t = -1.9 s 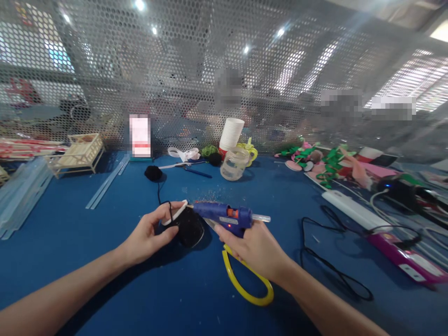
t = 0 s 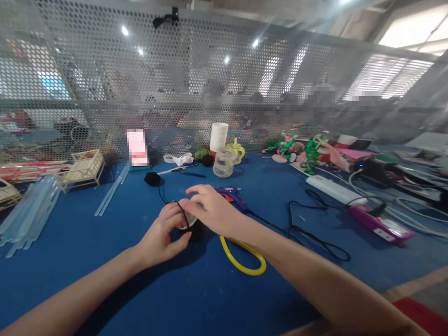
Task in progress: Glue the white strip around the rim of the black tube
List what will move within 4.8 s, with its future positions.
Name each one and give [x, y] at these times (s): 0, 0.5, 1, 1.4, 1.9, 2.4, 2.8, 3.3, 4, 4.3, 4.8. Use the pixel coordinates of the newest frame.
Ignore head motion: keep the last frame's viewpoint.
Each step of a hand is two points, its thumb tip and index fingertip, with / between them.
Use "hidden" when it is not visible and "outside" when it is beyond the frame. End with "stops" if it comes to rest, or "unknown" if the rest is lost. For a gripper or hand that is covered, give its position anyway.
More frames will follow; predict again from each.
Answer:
black yarn-wrapped tube with white rim: [191, 229] [191, 231] [191, 235] [192, 235] [193, 234] [192, 237] [191, 238] [197, 223] [191, 219] stops
blue hot glue gun: [232, 197] [232, 197] [232, 197] [232, 197] [232, 197] [232, 197] [232, 197] [232, 197] [227, 185] [222, 198] [221, 206]
left hand: [188, 232]/[183, 236] [188, 224]/[179, 230] [186, 225]/[178, 229] [183, 225]/[176, 226] [186, 228]/[186, 226] [192, 226]/[194, 226] [192, 222]/[188, 229] [192, 214]/[190, 219] [183, 212]/[179, 218] stops
right hand: [182, 202]/[189, 219] [195, 201]/[196, 205] [200, 206]/[202, 210] [200, 206]/[206, 211] [199, 209]/[204, 214] [199, 211]/[204, 216] [198, 216]/[204, 221] [203, 200]/[202, 197] [229, 197]/[228, 190] [217, 211]/[214, 212] [214, 218]/[222, 228]

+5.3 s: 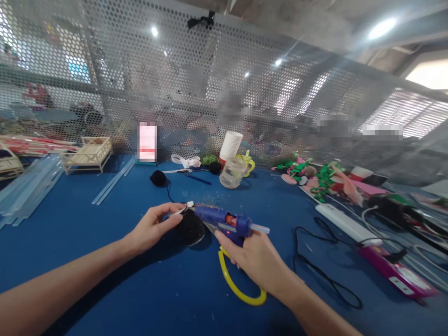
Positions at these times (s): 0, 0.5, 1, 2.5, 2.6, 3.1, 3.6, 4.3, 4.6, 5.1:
blue hot glue gun: [227, 221] [224, 225] [227, 223] [230, 216] [229, 213] [228, 222] [223, 230] [229, 212] [236, 201] [229, 207]
left hand: [184, 214]/[181, 222] [183, 215]/[181, 223] [184, 216]/[181, 222] [183, 219]/[178, 226] [182, 219]/[177, 226] [183, 219]/[178, 225] [186, 219]/[181, 225] [185, 219]/[177, 227] [184, 220]/[177, 227] [184, 232]/[179, 237]
right hand: [215, 234]/[220, 244] [215, 236]/[219, 246] [217, 236]/[222, 249] [220, 227]/[225, 243] [220, 226]/[227, 243] [217, 231]/[223, 244] [213, 241]/[220, 252] [220, 222]/[227, 242] [228, 209]/[232, 214] [230, 205]/[233, 213]

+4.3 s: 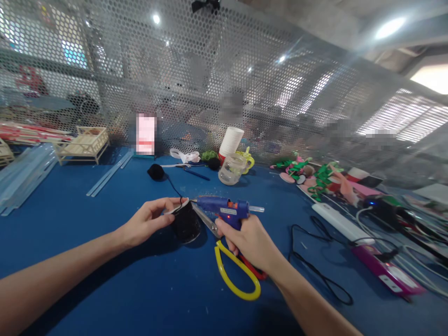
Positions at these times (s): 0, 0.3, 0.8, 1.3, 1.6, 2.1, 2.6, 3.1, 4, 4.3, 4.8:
black yarn-wrapped tube with white rim: [186, 221] [185, 221] [188, 227] [189, 237] [189, 234] [194, 247] [198, 251] [192, 241] [188, 240] [188, 243] [194, 230]
blue hot glue gun: [226, 208] [234, 197] [227, 203] [238, 207] stops
left hand: [181, 214]/[173, 222] [180, 215]/[173, 221] [180, 226]/[174, 231] [182, 235]/[176, 243] [185, 223]/[178, 230] [187, 226]/[184, 234] [186, 227]/[187, 232] [182, 224]/[181, 227] [191, 234]/[188, 231] [193, 231]/[191, 230] [191, 224]/[187, 227]
right hand: [217, 218]/[223, 238] [225, 205]/[229, 210] [228, 201]/[230, 209] [180, 210]/[182, 226] [202, 205]/[199, 206] [207, 212]/[206, 215] [208, 215]/[212, 220] [207, 218]/[215, 224] [203, 224]/[209, 230] [202, 225]/[208, 232] [229, 202]/[227, 201]

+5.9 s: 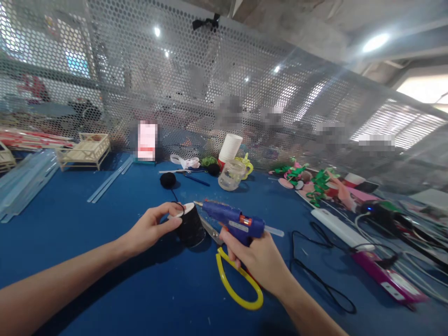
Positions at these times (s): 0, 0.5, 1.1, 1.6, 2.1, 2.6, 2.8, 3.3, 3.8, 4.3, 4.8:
blue hot glue gun: [235, 221] [229, 226] [230, 226] [228, 231] [226, 234] [230, 228] [228, 232] [225, 237] [231, 228] [225, 236] [231, 225]
right hand: [220, 232]/[223, 245] [217, 234]/[225, 252] [217, 238]/[225, 258] [216, 240]/[222, 256] [215, 242]/[222, 255] [217, 237]/[221, 250] [215, 240]/[219, 252] [214, 242]/[220, 255] [217, 239]/[222, 255] [213, 245]/[219, 256] [219, 235]/[228, 252]

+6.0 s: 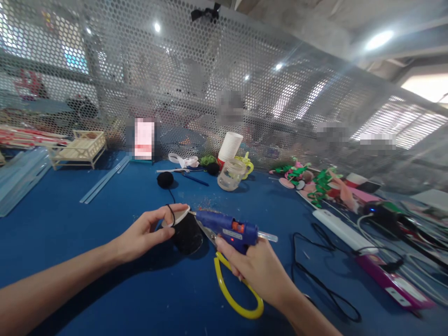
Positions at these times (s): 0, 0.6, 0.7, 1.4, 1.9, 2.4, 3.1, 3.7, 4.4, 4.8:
black yarn-wrapped tube with white rim: [186, 231] [185, 234] [186, 232] [185, 237] [183, 250] [183, 253] [184, 252] [186, 251] [185, 252] [185, 255]
blue hot glue gun: [230, 230] [224, 240] [229, 233] [237, 206] [235, 217] stops
left hand: [178, 227]/[167, 232] [180, 224]/[170, 229] [180, 226]/[169, 230] [177, 234]/[170, 237] [177, 253]/[173, 260] [182, 252]/[175, 256] [183, 239]/[175, 242] [182, 236]/[175, 242] [182, 239]/[177, 244] [186, 235]/[178, 241]
right hand: [218, 238]/[226, 257] [211, 250]/[220, 264] [214, 244]/[223, 260] [231, 211]/[234, 218] [222, 210]/[217, 222] [177, 218]/[178, 236] [205, 224]/[205, 229] [210, 234]/[215, 243] [206, 233]/[212, 241] [204, 238]/[212, 245]

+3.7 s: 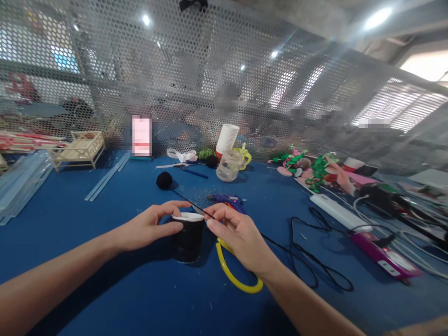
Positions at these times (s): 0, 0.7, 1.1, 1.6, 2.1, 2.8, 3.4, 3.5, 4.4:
left hand: [183, 225]/[177, 230] [184, 226]/[179, 231] [187, 223]/[180, 229] [185, 226]/[181, 227] [184, 226]/[181, 227] [194, 234]/[190, 235] [194, 232]/[187, 231] [194, 230]/[188, 233] [195, 233]/[193, 234]
right hand: [209, 220]/[215, 228] [206, 220]/[212, 227] [204, 224]/[211, 231] [203, 226]/[211, 234] [204, 227]/[210, 235] [203, 227]/[210, 234] [202, 225]/[210, 233] [202, 226]/[209, 233] [200, 228]/[205, 233]

